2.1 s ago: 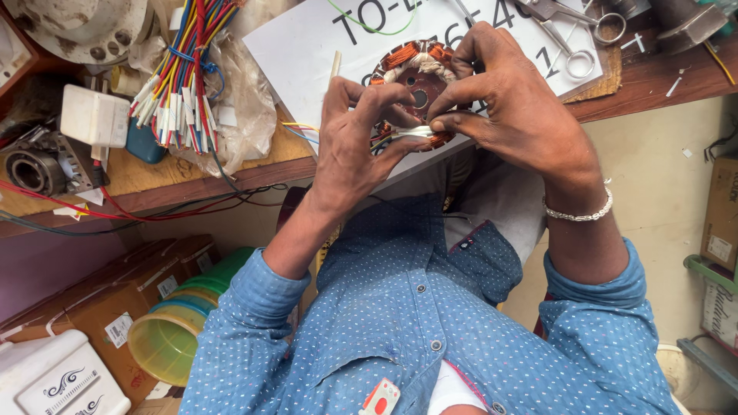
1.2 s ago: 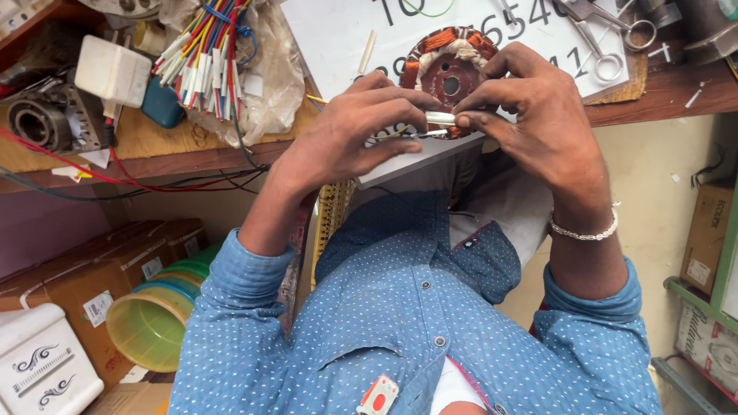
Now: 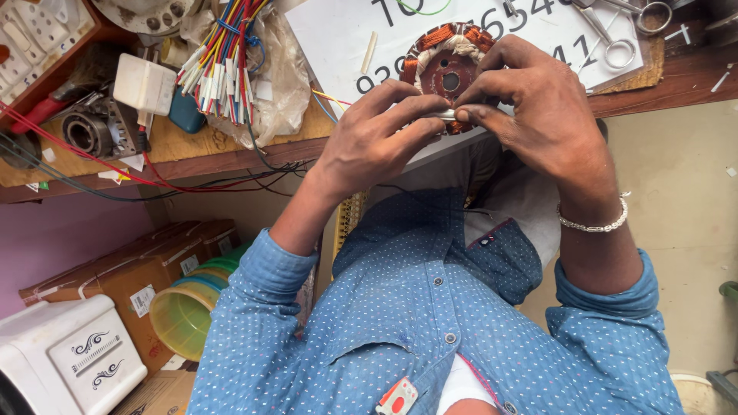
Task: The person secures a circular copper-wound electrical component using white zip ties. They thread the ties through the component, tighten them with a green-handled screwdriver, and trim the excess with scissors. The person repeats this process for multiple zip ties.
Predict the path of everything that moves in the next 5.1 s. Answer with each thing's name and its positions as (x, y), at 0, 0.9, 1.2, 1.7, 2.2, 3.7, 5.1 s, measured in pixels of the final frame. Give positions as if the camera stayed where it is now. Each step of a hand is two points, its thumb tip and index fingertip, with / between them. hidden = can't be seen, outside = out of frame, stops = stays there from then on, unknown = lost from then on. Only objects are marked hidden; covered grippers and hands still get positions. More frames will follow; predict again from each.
left hand: (431, 135)/(436, 120) (421, 123)/(439, 116) (445, 129)/(449, 107) (437, 127)/(435, 96) (435, 118)/(460, 100) (422, 118)/(405, 111) (427, 111)/(422, 108)
right hand: (461, 116)/(462, 99) (458, 117)/(459, 102) (457, 117)/(460, 102) (455, 120)/(460, 102) (477, 107)/(473, 97) (456, 126)/(464, 107) (454, 126)/(459, 107)

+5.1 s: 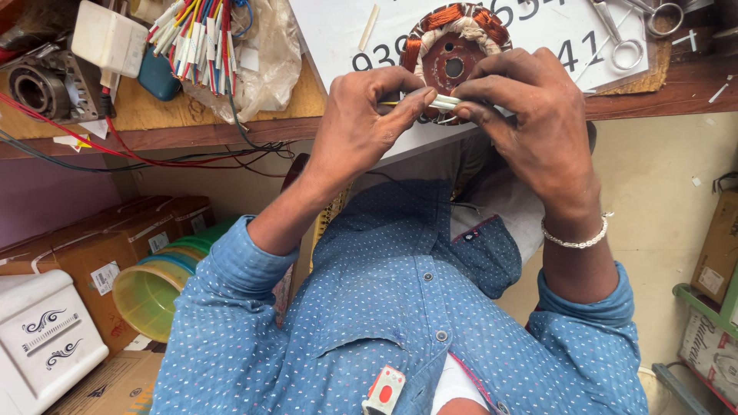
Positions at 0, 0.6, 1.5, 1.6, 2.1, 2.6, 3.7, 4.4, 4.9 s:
left hand: (430, 94)/(425, 91) (451, 115)/(464, 70) (446, 118)/(449, 89) (447, 119)/(445, 90) (448, 118)/(446, 99) (436, 105)/(437, 94) (442, 117)/(439, 104) (456, 118)/(444, 36) (422, 117)/(413, 82)
right hand: (456, 113)/(464, 92) (466, 113)/(463, 97) (477, 101)/(473, 87) (483, 99)/(476, 93) (469, 102)/(471, 88) (469, 105)/(472, 88) (475, 105)/(479, 84) (471, 110)/(469, 87) (470, 109)/(474, 88)

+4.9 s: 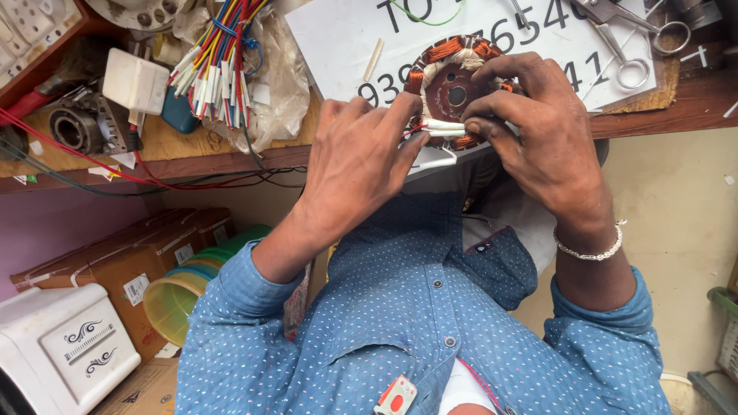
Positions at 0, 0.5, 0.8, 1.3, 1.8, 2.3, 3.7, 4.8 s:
left hand: (421, 137)/(410, 105) (434, 119)/(428, 105) (441, 134)/(439, 93) (452, 141)/(463, 79) (445, 136)/(449, 121) (440, 137)/(440, 122) (435, 137)/(428, 121) (434, 144)/(428, 135)
right hand: (469, 127)/(471, 107) (470, 119)/(475, 107) (467, 125)/(476, 109) (471, 119)/(474, 101) (466, 125)/(470, 105) (449, 184)/(439, 175) (452, 126)/(465, 118) (456, 132)/(459, 121)

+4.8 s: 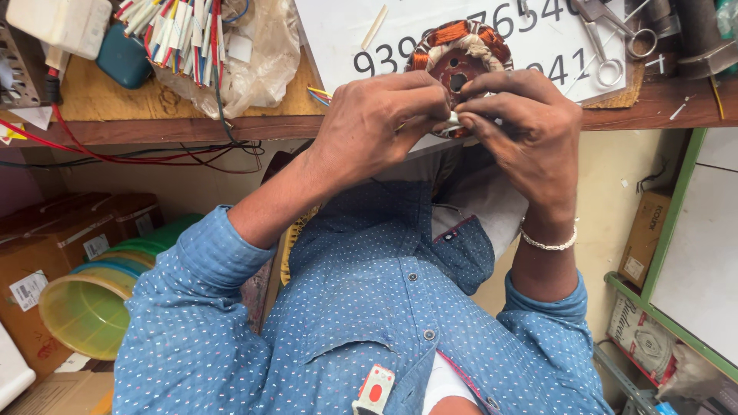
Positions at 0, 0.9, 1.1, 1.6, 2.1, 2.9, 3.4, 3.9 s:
circular copper-wound stator: (459, 80) (459, 85) (455, 90) (455, 87) (461, 33) (458, 36) (463, 27) (503, 28)
left hand: (439, 125)/(433, 114) (445, 137)/(434, 116) (447, 141)/(444, 121) (421, 143)/(442, 124) (447, 85)/(442, 65) (446, 86)/(447, 71) (447, 81)/(453, 68) (491, 78)/(499, 45)
right hand: (461, 113)/(466, 102) (456, 136)/(472, 108) (456, 142)/(470, 111) (458, 138)/(468, 115) (461, 79)/(471, 61) (462, 89)/(465, 58) (466, 77)/(475, 56) (491, 71)/(506, 59)

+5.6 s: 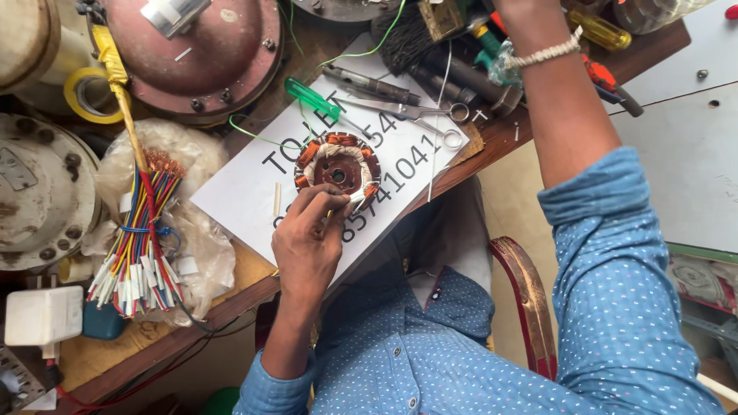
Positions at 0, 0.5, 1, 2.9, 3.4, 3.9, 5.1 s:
clear plastic zip tie packet: hidden hidden hidden (437, 31) (427, 62) (415, 96) hidden

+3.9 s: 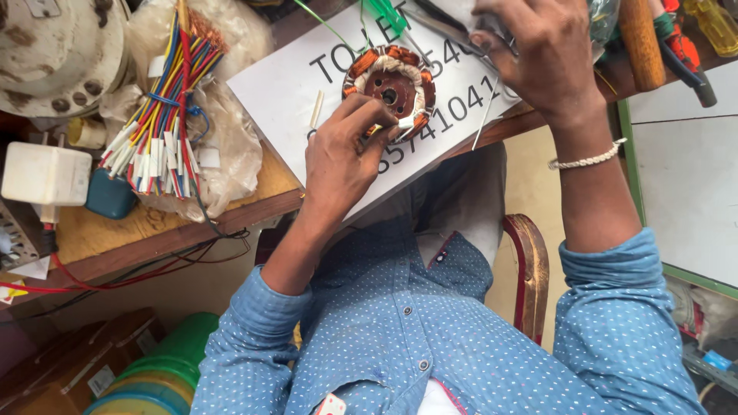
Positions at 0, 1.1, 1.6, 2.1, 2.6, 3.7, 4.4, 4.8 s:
white zip tie: hidden hidden (428, 176) (407, 170) (394, 179) (416, 174) (405, 175) (405, 174)
right hand: (479, 38)/(484, 16) (586, 34)/(597, 39) (455, 219)/(464, 203) (420, 201)/(427, 191) (408, 196)/(413, 189) (439, 200)/(446, 189) (427, 194)/(432, 182) (431, 193)/(436, 181)

